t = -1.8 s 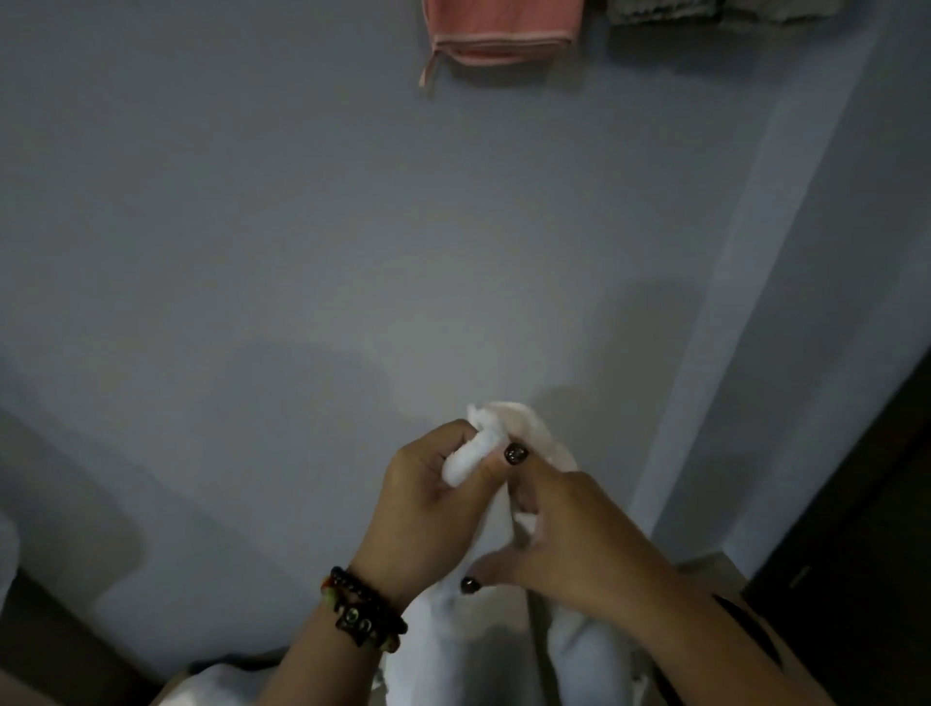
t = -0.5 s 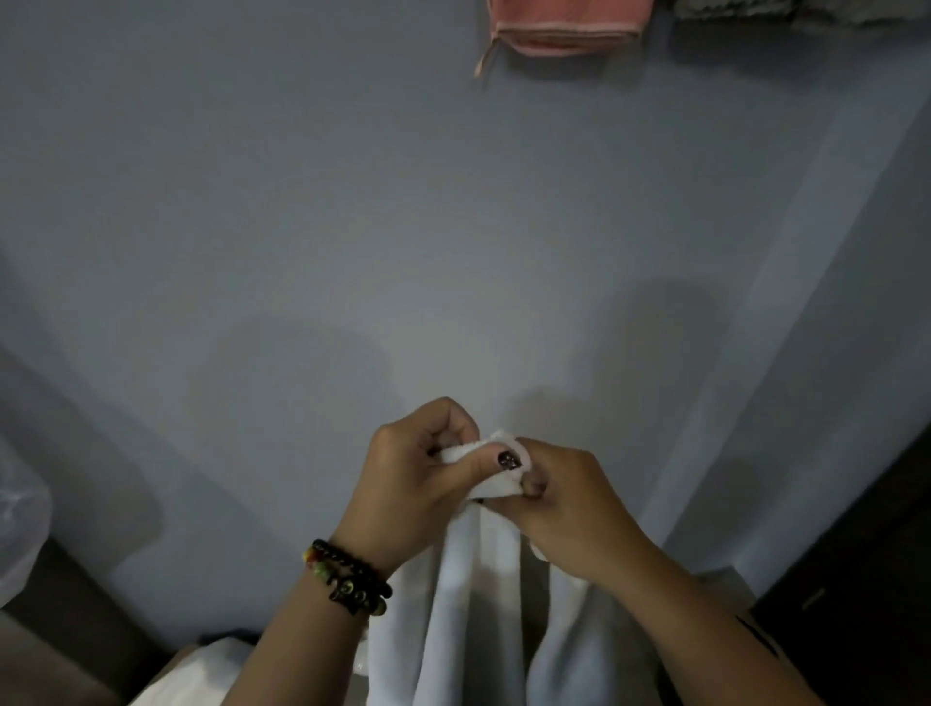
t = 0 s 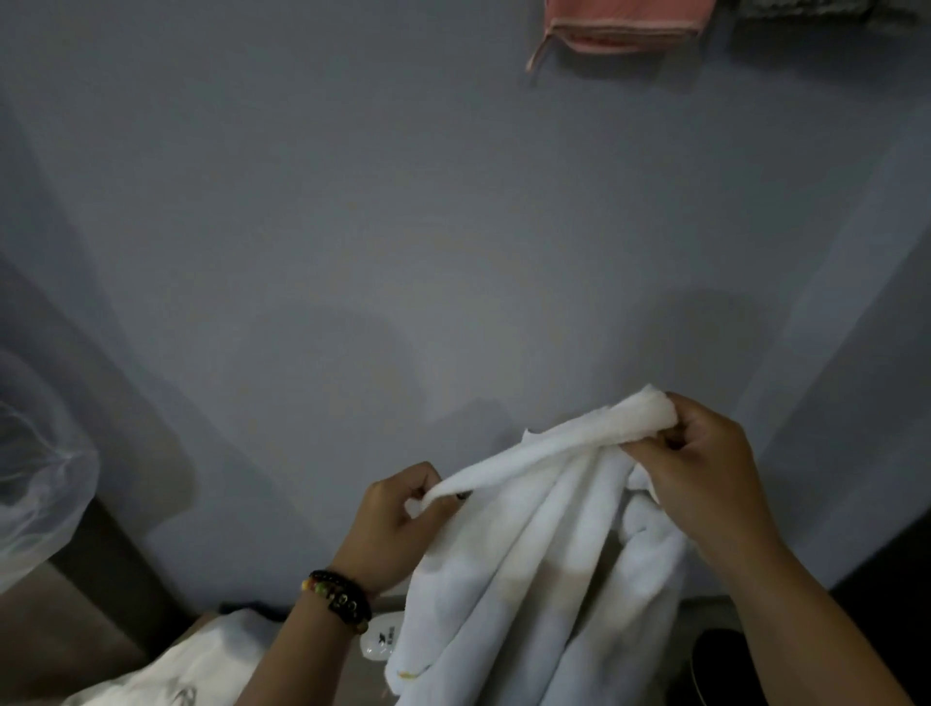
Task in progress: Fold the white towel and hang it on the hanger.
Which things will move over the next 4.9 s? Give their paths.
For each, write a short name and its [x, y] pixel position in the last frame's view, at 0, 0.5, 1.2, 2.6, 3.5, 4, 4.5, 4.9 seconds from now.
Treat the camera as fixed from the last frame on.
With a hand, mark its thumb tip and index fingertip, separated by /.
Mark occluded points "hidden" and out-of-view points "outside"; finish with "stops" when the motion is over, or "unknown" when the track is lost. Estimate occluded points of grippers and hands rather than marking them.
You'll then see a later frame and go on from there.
white towel: [531, 560] [519, 594] [527, 551] [503, 590] [524, 603] [506, 592] [519, 585] [544, 591]
left hand: [457, 488]/[437, 513] [571, 414]/[558, 440] [440, 472]/[430, 503] [411, 453]/[417, 495] [526, 454]/[504, 510] [510, 447]/[514, 493] [528, 451]/[528, 494] [532, 481]/[549, 516]
right hand: [620, 424]/[622, 434] [519, 532]/[525, 469] [590, 431]/[602, 447] [615, 467]/[622, 504] [555, 481]/[559, 506] [526, 487]/[544, 471] [559, 481]/[560, 483] [549, 477]/[570, 470]

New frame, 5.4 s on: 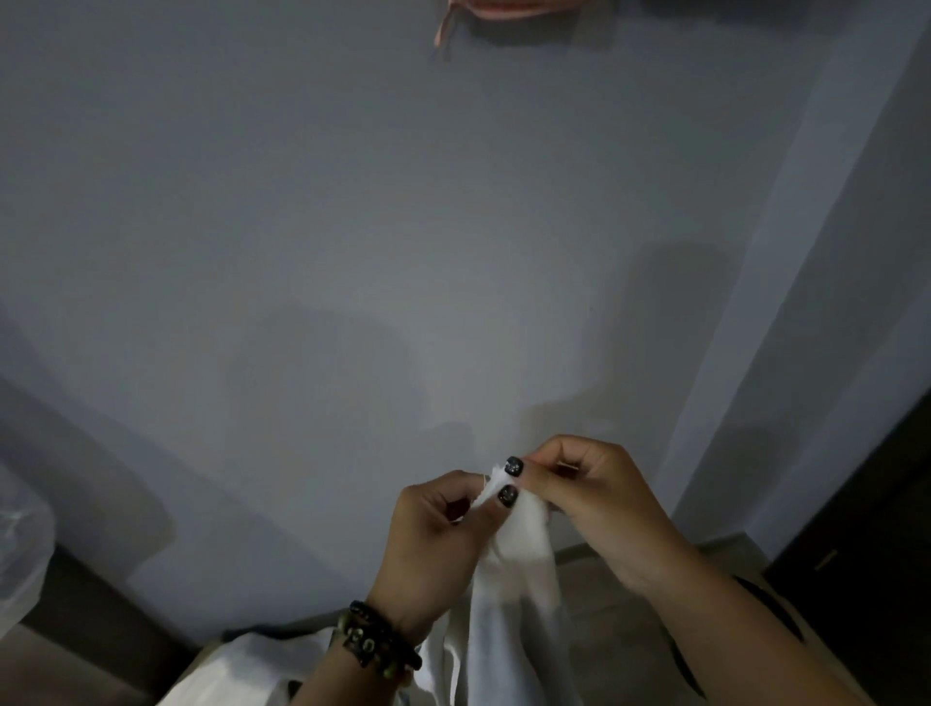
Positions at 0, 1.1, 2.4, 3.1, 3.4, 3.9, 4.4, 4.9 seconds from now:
white towel: [509, 597] [518, 359] [535, 383] [440, 426] [457, 432] [473, 436] [508, 471] [496, 477]
left hand: [511, 487]/[518, 503] [446, 127]/[447, 114] [433, 123]/[435, 177] [366, 129]/[336, 185] [326, 216]/[289, 240] [351, 207]/[323, 242] [421, 365]/[425, 325] [425, 347]/[410, 332]
right hand: [504, 465]/[512, 481] [588, 224]/[609, 252] [569, 221]/[588, 238] [560, 350]/[585, 359] [559, 313]/[573, 317] [606, 312]/[630, 315] [645, 331]/[671, 324] [628, 381]/[661, 388]

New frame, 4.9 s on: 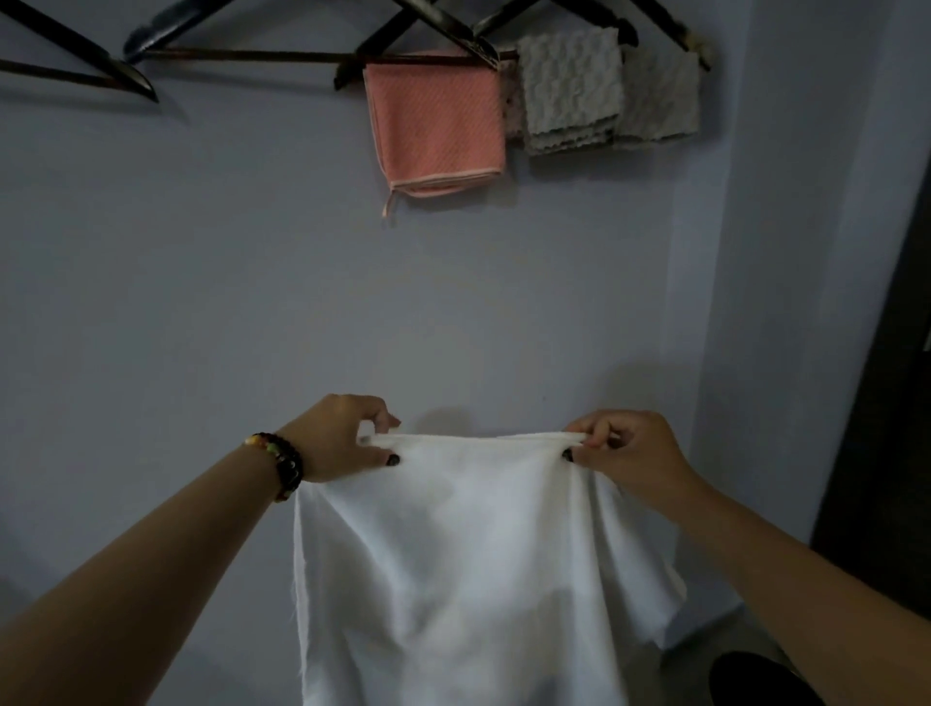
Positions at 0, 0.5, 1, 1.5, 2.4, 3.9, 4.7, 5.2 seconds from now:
white towel: [473, 568] [498, 562] [505, 590] [491, 564] [479, 587] [475, 567] [513, 531] [516, 542]
left hand: [396, 456]/[382, 444] [435, 456]/[424, 420] [510, 455]/[487, 461] [428, 408]/[423, 417] [333, 493]/[317, 486] [328, 475]/[299, 469] [325, 440]/[288, 464] [313, 460]/[298, 488]
right hand: [573, 460]/[596, 462] [562, 429]/[569, 425] [528, 448]/[534, 432] [599, 543]/[638, 545] [672, 419]/[679, 405] [693, 423]/[722, 433] [739, 366]/[740, 378] [740, 378]/[745, 382]

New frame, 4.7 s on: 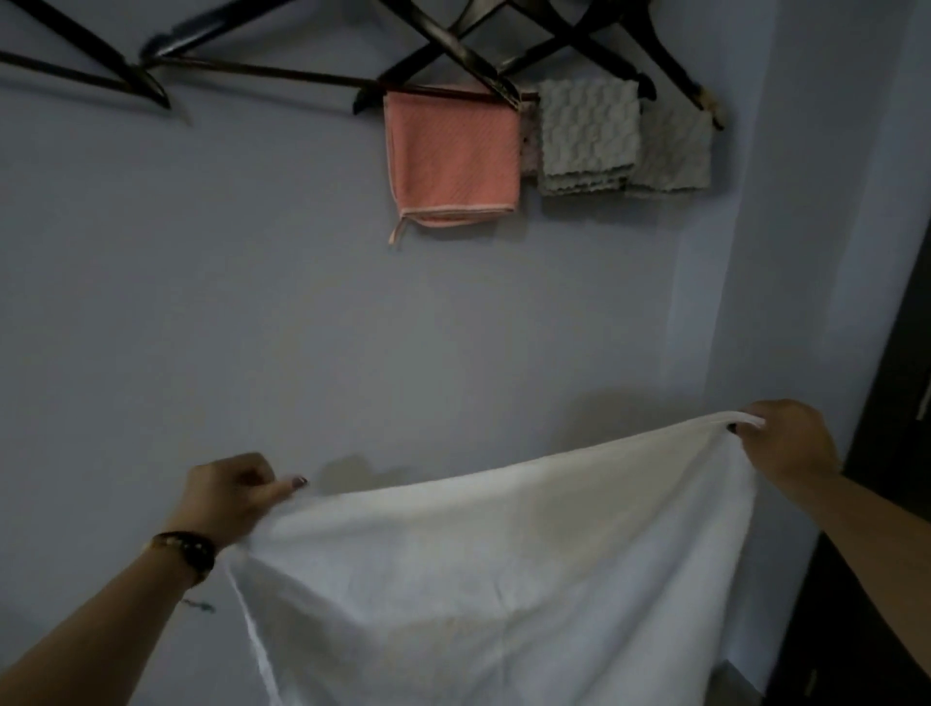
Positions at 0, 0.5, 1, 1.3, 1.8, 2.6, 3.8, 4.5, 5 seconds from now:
white towel: [502, 590] [504, 601] [487, 667] [501, 697] [483, 687] [477, 660] outside outside outside
left hand: [307, 475]/[265, 499] [291, 494]/[273, 524] [264, 544]/[249, 580] [236, 620]/[248, 619] [312, 488]/[339, 481] [451, 571]/[462, 549] [463, 655]/[451, 643] outside outside
right hand: [743, 426]/[743, 438] [744, 439]/[748, 443] [699, 503]/[709, 504] [682, 511]/[688, 504] [630, 410]/[601, 404] [482, 549]/[488, 537] [500, 644]/[507, 626] [524, 648]/[531, 638] [533, 683]/[540, 677]

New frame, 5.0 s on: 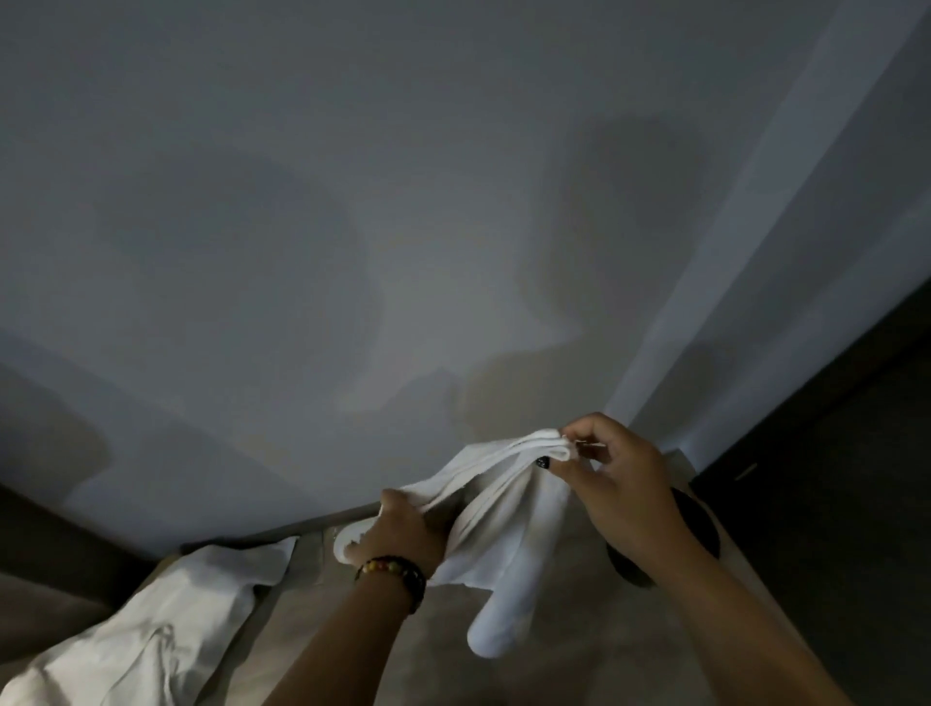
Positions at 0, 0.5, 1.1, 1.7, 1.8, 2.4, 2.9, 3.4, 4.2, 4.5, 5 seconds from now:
white towel: [498, 524] [507, 575] [505, 572] [491, 543] [491, 551] [461, 570] [495, 563] [508, 562] [483, 491] [475, 470] [487, 472]
left hand: [442, 506]/[399, 505] [401, 539]/[381, 531] [377, 541]/[368, 540] [369, 462]/[364, 481] [358, 473]/[349, 490] [351, 473]/[338, 487] [332, 534]/[336, 524] [402, 553]/[367, 541] [357, 356]/[351, 346] [333, 287]/[327, 313] [400, 306]/[402, 275]
right hand: [547, 458]/[558, 454] [579, 488]/[593, 484] [588, 500]/[600, 493] [589, 492]/[599, 488] [581, 497]/[590, 496] [601, 529]/[608, 531] [578, 515]/[581, 507] [618, 447]/[624, 449] [642, 374]/[659, 375] [635, 335]/[652, 333] [534, 288]/[564, 272]

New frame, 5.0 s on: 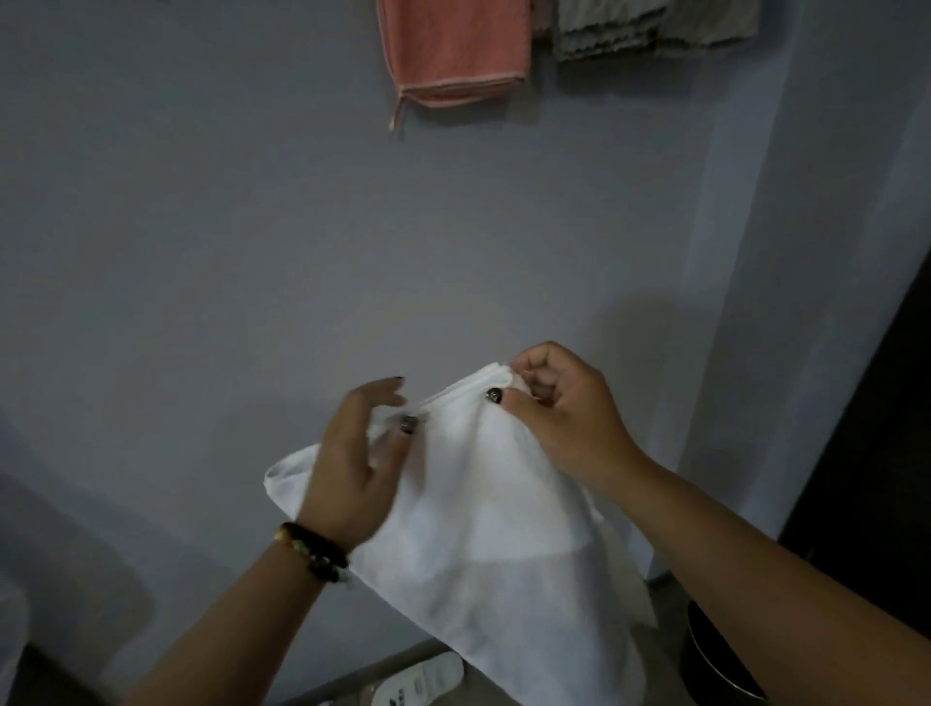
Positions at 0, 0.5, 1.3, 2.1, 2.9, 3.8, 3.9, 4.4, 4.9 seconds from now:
white towel: [480, 539] [545, 572] [542, 521] [482, 507] [441, 520] [376, 502] [368, 507] [373, 565] [372, 542]
left hand: [402, 419]/[403, 398] [544, 409]/[539, 425] [562, 341]/[554, 357] [362, 305]/[340, 348] [419, 305]/[387, 338] [393, 368]/[362, 387] [385, 371]/[351, 394] [363, 385]/[333, 405] [347, 334]/[308, 368]
right hand: [493, 393]/[511, 380] [566, 405]/[581, 405] [557, 499]/[562, 475] [585, 465]/[587, 474] [533, 578]/[542, 559] [365, 602]/[350, 582] [348, 622]/[337, 584] [385, 535]/[397, 478] [410, 527]/[401, 531]

